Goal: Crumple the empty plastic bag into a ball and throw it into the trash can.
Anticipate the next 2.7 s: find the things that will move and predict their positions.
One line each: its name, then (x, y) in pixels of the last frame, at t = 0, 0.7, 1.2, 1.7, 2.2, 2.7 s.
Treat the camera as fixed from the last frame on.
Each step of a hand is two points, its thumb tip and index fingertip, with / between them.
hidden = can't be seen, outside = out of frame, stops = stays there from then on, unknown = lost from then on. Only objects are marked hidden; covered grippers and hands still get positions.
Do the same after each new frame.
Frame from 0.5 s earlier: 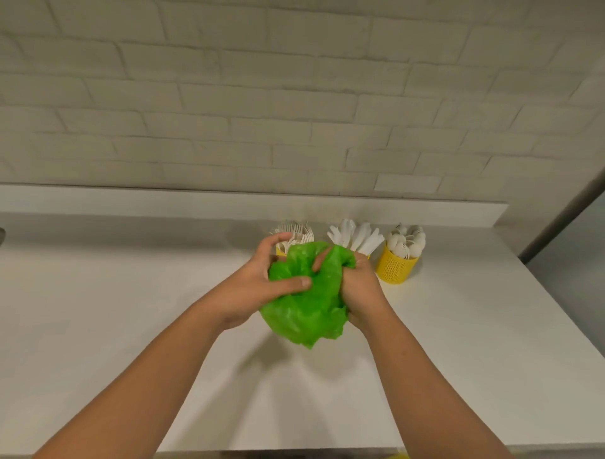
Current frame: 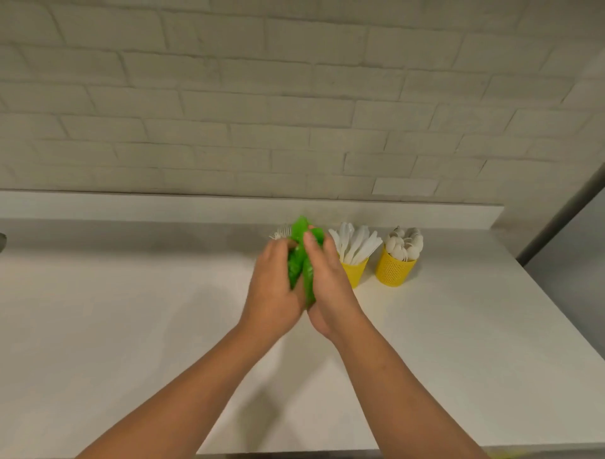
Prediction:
green plastic bag: (302, 257) (318, 267) (394, 292) (579, 427) outside outside
left hand: (310, 265)/(303, 254) (313, 237)/(318, 247) (412, 296)/(396, 309) (565, 383)/outside outside outside
right hand: (303, 235)/(297, 229) (331, 258)/(301, 252) (414, 279)/(383, 271) (604, 433)/(596, 382) outside outside

